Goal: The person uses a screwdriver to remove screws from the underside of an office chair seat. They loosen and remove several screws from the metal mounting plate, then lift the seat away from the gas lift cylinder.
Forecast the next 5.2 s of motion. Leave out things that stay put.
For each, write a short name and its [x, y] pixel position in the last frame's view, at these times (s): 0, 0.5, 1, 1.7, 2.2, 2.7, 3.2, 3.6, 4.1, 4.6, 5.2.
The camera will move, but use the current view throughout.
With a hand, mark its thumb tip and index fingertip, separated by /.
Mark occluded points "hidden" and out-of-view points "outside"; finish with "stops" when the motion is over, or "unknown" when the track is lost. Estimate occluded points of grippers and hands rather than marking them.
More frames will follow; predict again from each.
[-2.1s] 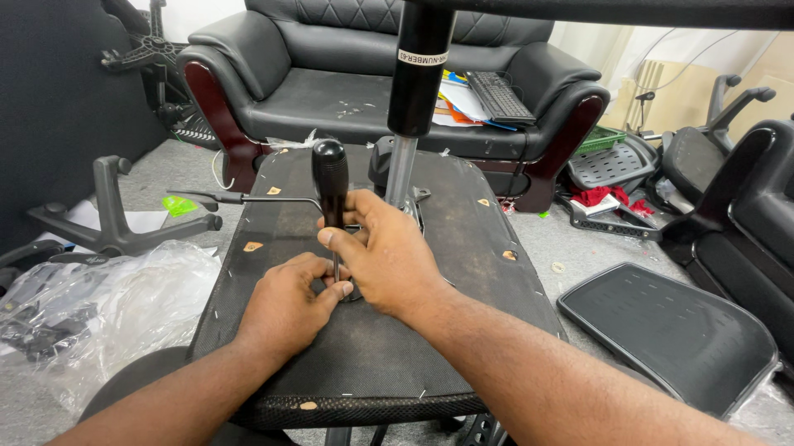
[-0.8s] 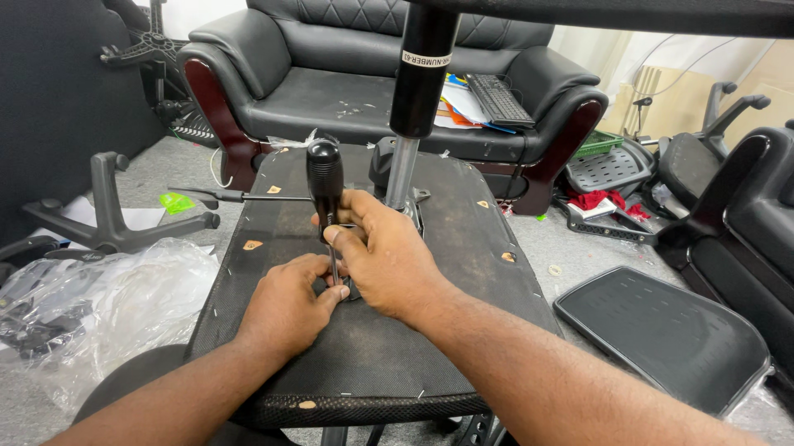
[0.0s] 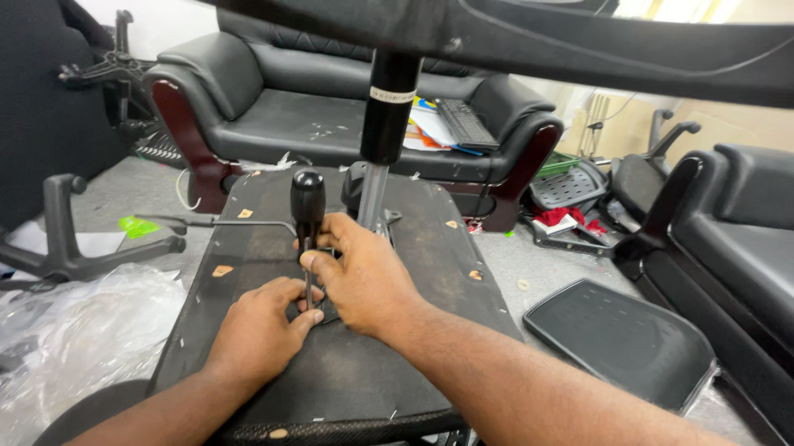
black-handled screwdriver: [309, 230] [316, 239] [306, 231] [311, 222] [304, 222] [305, 223] [308, 222] [309, 221] [302, 226] [300, 225] [293, 227]
left hand: [318, 315]/[312, 298] [321, 311]/[305, 311] [316, 314]/[308, 304] [313, 310]/[301, 306] [313, 311]/[303, 308] [315, 313]/[304, 310] [315, 314]/[304, 310] [316, 310]/[297, 310] [316, 313]/[301, 311] [317, 312]/[302, 308] [313, 312]/[307, 301]
right hand: [304, 256]/[303, 237] [321, 261]/[342, 181] [301, 247]/[300, 141] [309, 253]/[324, 193] [302, 256]/[309, 232] [302, 255]/[311, 231] [301, 253]/[316, 231] [298, 260]/[315, 228] [296, 259]/[310, 235] [300, 256]/[302, 230] [294, 261]/[294, 229]

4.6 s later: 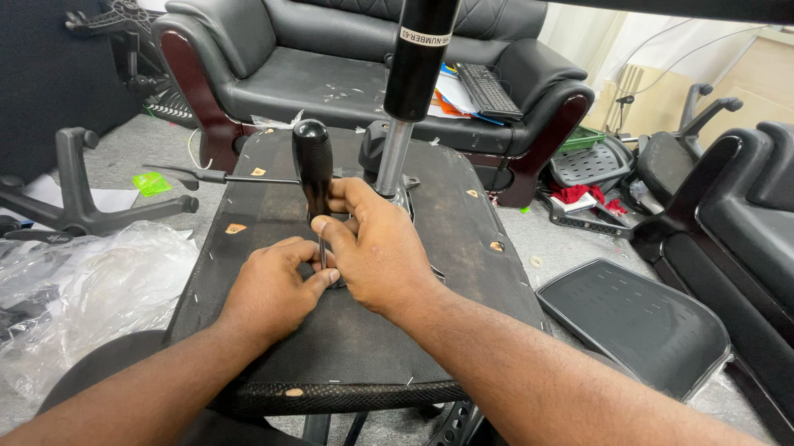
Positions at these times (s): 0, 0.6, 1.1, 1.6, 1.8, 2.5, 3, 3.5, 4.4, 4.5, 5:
black-handled screwdriver: [318, 188] [310, 190] [319, 191] [328, 192] [334, 191] stops
left hand: [334, 279]/[319, 275] [330, 279]/[323, 268] [331, 281]/[316, 274] [333, 285]/[330, 269] [337, 279]/[329, 262] [340, 270]/[342, 262] stops
right hand: [319, 219]/[321, 193] [312, 225]/[312, 192] [310, 218]/[315, 191] [309, 223]/[334, 198] [313, 223]/[337, 199] [319, 219]/[322, 195] [317, 223]/[316, 200] [316, 217]/[318, 186] [317, 218]/[325, 188] [329, 219]/[319, 187] [332, 220]/[321, 195]

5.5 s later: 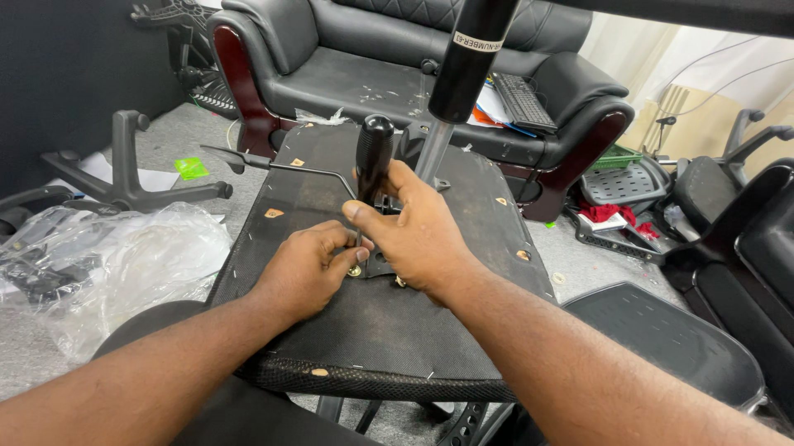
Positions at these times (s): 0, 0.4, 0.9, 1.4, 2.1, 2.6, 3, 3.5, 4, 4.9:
right hand: [346, 204]/[356, 174] [354, 215]/[375, 205] [357, 207]/[364, 191] [356, 206]/[363, 191] [358, 205]/[356, 182] [356, 208]/[361, 195] [356, 208]/[358, 186] [352, 213]/[364, 196] stops

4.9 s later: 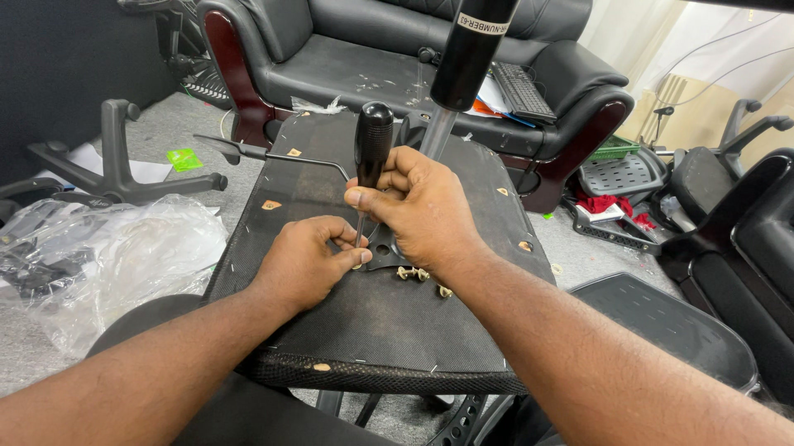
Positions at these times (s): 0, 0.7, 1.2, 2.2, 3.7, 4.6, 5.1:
black-handled screwdriver: [368, 172] [364, 172] [369, 173] [368, 171] [333, 172] [342, 193] [324, 199]
left hand: [366, 258]/[356, 249] [368, 257]/[358, 249] [369, 256]/[354, 248] [368, 257]/[353, 248] [357, 244]/[353, 238] [365, 241]/[357, 238] [385, 242]/[377, 241]
right hand: [352, 195]/[362, 180] [345, 193]/[355, 174] [354, 198]/[354, 181] [352, 195]/[351, 185] [416, 235]/[413, 236] [398, 290]/[394, 266] [400, 262]/[408, 257]

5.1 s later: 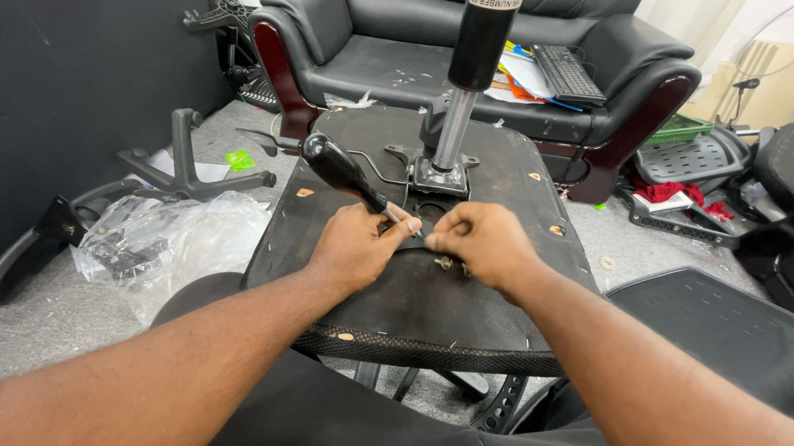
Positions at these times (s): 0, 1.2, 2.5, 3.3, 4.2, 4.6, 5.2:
black-handled screwdriver: [360, 185] [429, 184] [437, 180] [515, 162] [547, 156] stops
brass screw with washer: [428, 243] [489, 250] [487, 250] [492, 257] [490, 247] hidden hidden
left hand: [417, 224]/[410, 225] [472, 226]/[454, 236] [481, 225]/[466, 232] [521, 239]/[490, 235] [496, 260]/[488, 245] stops
right hand: [433, 245]/[441, 241] [497, 247]/[491, 249] [492, 244]/[488, 247] [501, 180]/[510, 154] [531, 164]/[547, 138] [528, 168]/[544, 140] [509, 169]/[540, 158]

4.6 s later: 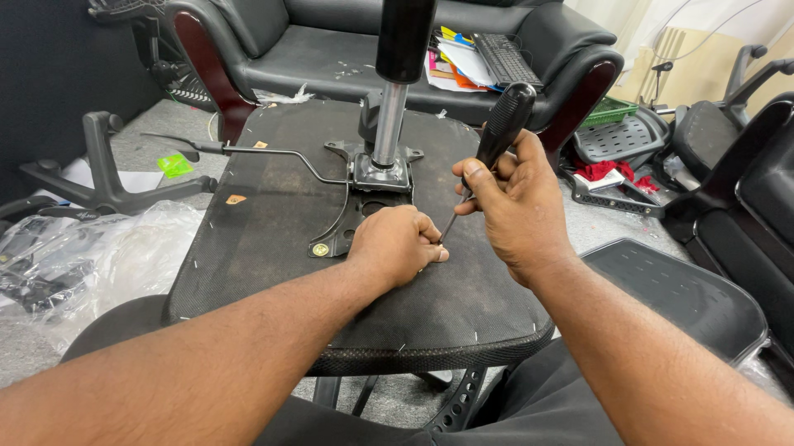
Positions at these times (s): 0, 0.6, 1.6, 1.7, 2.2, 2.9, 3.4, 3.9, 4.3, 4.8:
black-handled screwdriver: [486, 154] [483, 153] [459, 156] [456, 157] [461, 156] [466, 155] [468, 157] [469, 155] [472, 155] [475, 158]
left hand: [446, 259]/[436, 242] [447, 261]/[436, 243] [441, 250]/[432, 241] [447, 250]/[432, 243] [444, 250]/[434, 245] [448, 246]/[438, 246] [449, 250]/[436, 248] [449, 245]/[437, 245] stops
right hand: [470, 165]/[484, 136] [452, 167]/[481, 154] [445, 176]/[445, 153] [438, 178]/[449, 163] [453, 173]/[452, 153] [445, 178]/[469, 156] [443, 175]/[474, 156] [445, 168]/[469, 153] [444, 174]/[476, 159] [449, 181]/[470, 166]

